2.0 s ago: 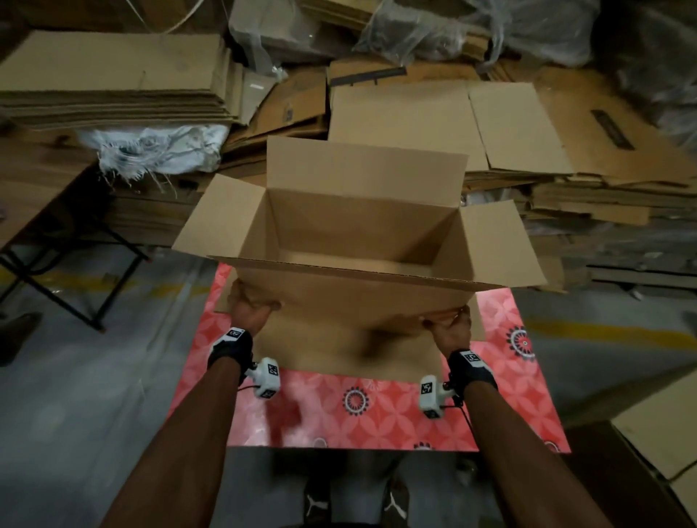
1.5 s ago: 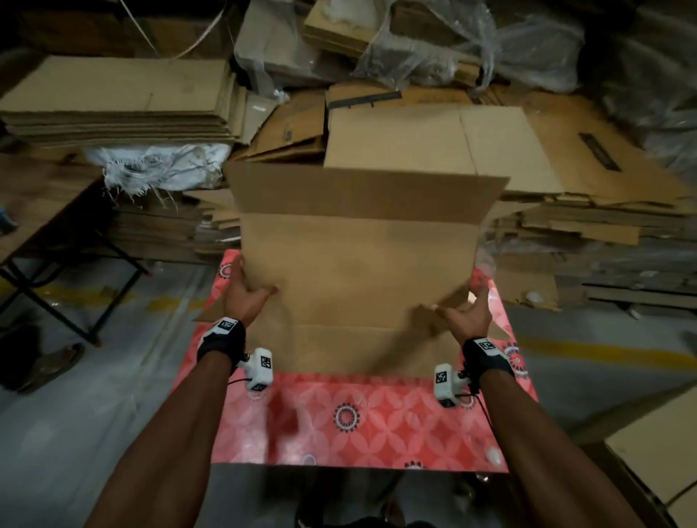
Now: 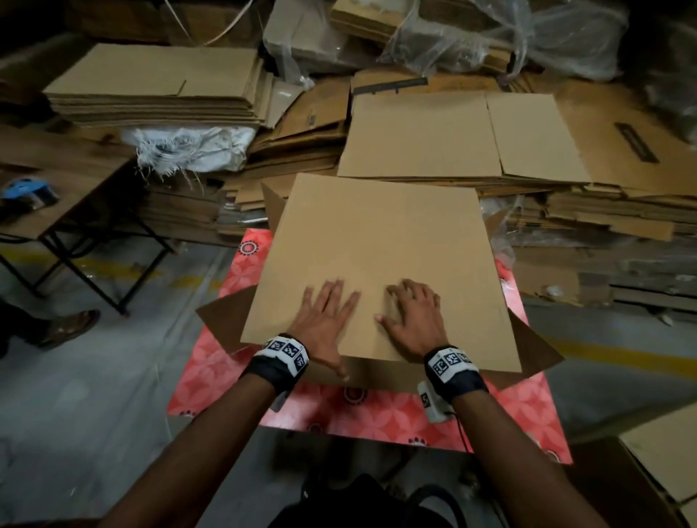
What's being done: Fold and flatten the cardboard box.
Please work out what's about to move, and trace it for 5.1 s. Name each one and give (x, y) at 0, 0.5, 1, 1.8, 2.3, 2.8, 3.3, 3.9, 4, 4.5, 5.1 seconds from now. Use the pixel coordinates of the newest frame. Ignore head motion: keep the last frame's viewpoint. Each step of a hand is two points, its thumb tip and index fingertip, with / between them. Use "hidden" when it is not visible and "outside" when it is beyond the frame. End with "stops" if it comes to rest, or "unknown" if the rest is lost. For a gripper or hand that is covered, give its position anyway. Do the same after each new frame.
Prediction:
large brown cardboard box: (379, 278) (349, 274) (372, 267) (359, 247) (330, 270) (342, 317) (339, 317) (343, 311) (348, 311) (377, 293) (414, 249)
left hand: (344, 377)/(355, 289) (304, 350)/(321, 282) (254, 279)/(245, 261) (279, 286)/(275, 258) (260, 309)/(270, 289) (309, 375)/(308, 359) (318, 415)/(312, 390) (324, 370)/(318, 364) (332, 369)/(323, 360) (337, 295)/(352, 285) (293, 245)/(326, 181)
right hand: (378, 316)/(389, 290) (367, 360)/(365, 296) (382, 328)/(384, 277) (355, 290)/(360, 265) (352, 314)/(373, 297) (348, 374)/(365, 362) (364, 421)/(368, 372) (384, 372)/(379, 367) (393, 368)/(385, 362) (391, 293)/(380, 272) (416, 216)/(417, 208)

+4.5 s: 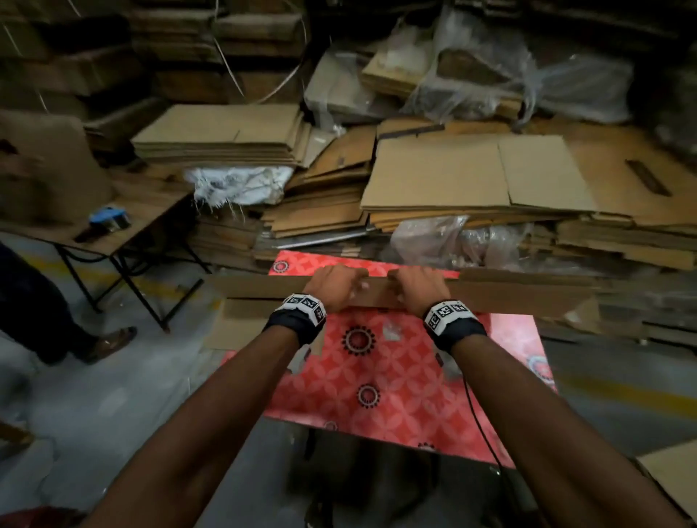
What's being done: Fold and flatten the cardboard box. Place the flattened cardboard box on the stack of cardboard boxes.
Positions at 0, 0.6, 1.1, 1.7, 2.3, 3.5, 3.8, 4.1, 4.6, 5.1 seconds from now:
large brown cardboard box: (387, 292) (419, 254) (409, 268) (411, 278) (417, 270) (494, 98) (498, 66) (496, 88) (478, 163) (474, 169)
left hand: (352, 291)/(365, 284) (319, 248)/(345, 199) (337, 242)/(343, 235) (338, 249)/(340, 246) (353, 241)/(351, 230) (429, 41)/(446, 23) (442, 34)/(459, 13) (446, 93)/(468, 73) (429, 185)/(437, 180) (430, 204)/(434, 190)
right hand: (398, 293)/(390, 275) (417, 226)/(419, 220) (426, 260)/(417, 247) (467, 264)/(484, 258) (473, 243)/(483, 242) (596, 34)/(588, 23) (590, 32)/outside (573, 94)/(560, 70) (529, 193)/(516, 175) (518, 213)/(516, 193)

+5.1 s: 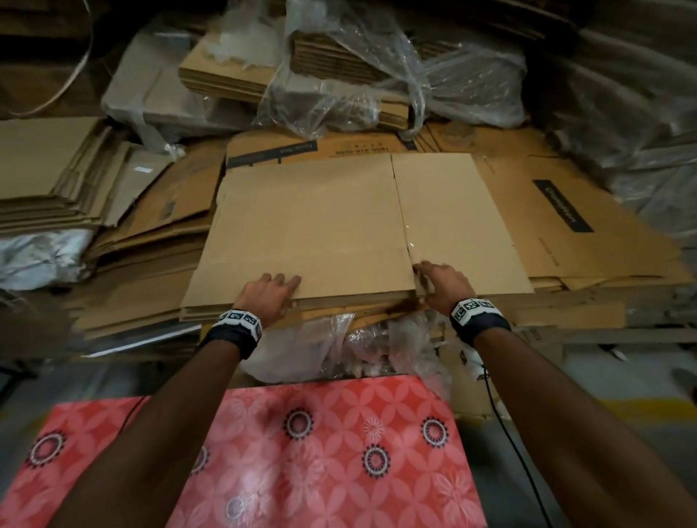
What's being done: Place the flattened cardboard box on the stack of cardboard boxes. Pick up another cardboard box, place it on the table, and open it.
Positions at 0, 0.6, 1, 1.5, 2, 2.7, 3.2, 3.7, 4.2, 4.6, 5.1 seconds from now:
large brown cardboard box: (354, 229) (354, 235) (328, 271) stops
left hand: (292, 302)/(296, 274) (286, 312)/(294, 284) (286, 338)/(286, 315) outside outside unknown
right hand: (423, 302)/(416, 267) (427, 301)/(417, 274) (415, 326)/(417, 302) outside outside unknown

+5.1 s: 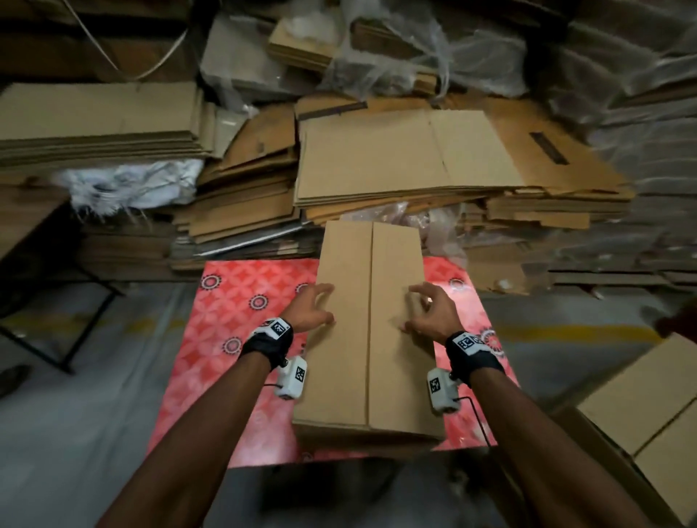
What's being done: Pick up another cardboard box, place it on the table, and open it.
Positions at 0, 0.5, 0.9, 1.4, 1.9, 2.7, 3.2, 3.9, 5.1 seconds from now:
narrow taped brown cardboard box: (370, 327) (375, 304) (380, 316) (379, 307) (398, 307) (393, 305) (377, 308) stops
left hand: (331, 321)/(330, 289) (338, 295)/(333, 279) (352, 374)/(338, 337) (370, 369)/(364, 334) (370, 361)/(378, 332) (375, 365)/(379, 332) (280, 343)/(279, 313) (315, 365)/(301, 345) (330, 353)/(300, 318)
right hand: (399, 330)/(410, 293) (404, 303)/(411, 287) (397, 380)/(409, 347) (395, 367)/(407, 333) (471, 364)/(469, 332) (399, 368)/(397, 345) (397, 369)/(381, 348) (392, 361)/(407, 353) (384, 376)/(386, 348)

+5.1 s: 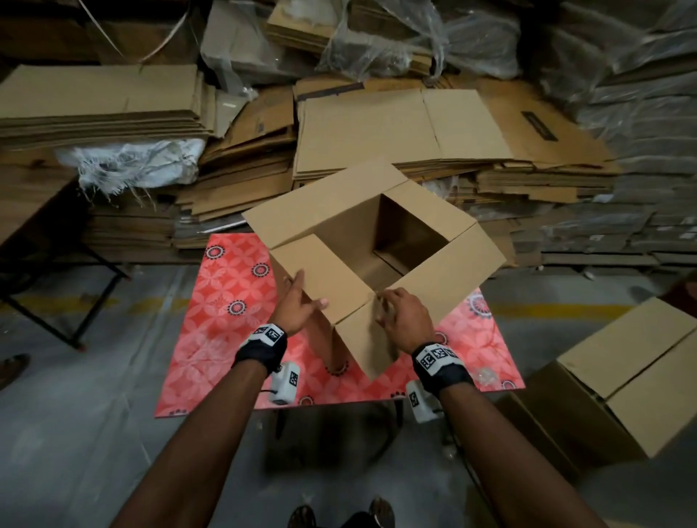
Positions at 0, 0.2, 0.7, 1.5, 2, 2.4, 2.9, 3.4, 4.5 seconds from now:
narrow taped brown cardboard box: (372, 259) (370, 258) (369, 257) (366, 251) (343, 255) (345, 253) (335, 248) (360, 241) (368, 242)
left hand: (327, 301)/(300, 272) (326, 300)/(312, 264) (344, 290)/(357, 276) (345, 265)/(346, 259) (298, 324)/(283, 289) (292, 313)/(289, 307) (294, 296)/(305, 265) (401, 278)/(395, 262) (389, 333)/(393, 262)
right hand: (376, 319)/(378, 295) (374, 319)/(376, 296) (376, 318)/(377, 298) (369, 308)/(376, 285) (342, 310)/(355, 295) (322, 309)/(334, 296) (378, 282)/(377, 271) (441, 262)/(442, 238) (448, 286)/(476, 278)

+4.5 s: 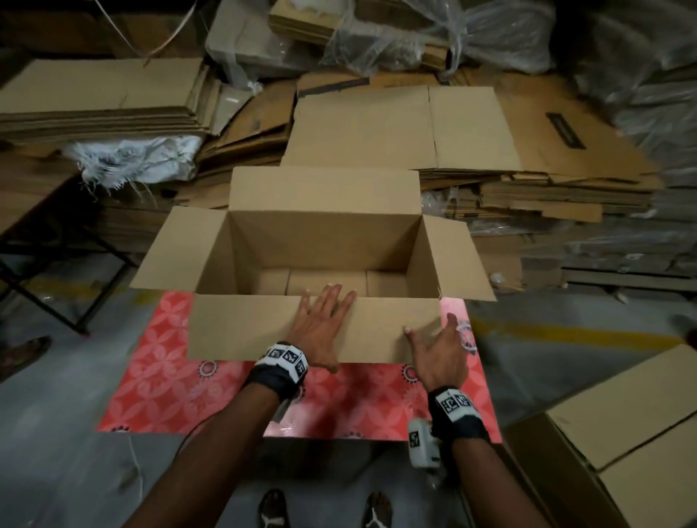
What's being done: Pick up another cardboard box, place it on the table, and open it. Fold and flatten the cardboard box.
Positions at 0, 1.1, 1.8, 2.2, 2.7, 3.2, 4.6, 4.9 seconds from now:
narrow taped brown cardboard box: (323, 267) (316, 268) (323, 262) (318, 260) (317, 278) (319, 281) (319, 277) (327, 294)
left hand: (337, 372)/(350, 291) (239, 318)/(190, 299) (245, 298)/(200, 270) (239, 272)/(229, 245) (247, 282)/(229, 261) (234, 323)/(215, 310) (234, 233)/(214, 217) (254, 276)/(244, 267)
right hand: (408, 325)/(447, 316) (387, 325)/(425, 324) (389, 304)/(435, 279) (392, 273)/(416, 257) (379, 289)/(408, 278) (385, 320)/(444, 324) (364, 225)/(385, 209) (303, 271)/(326, 255)

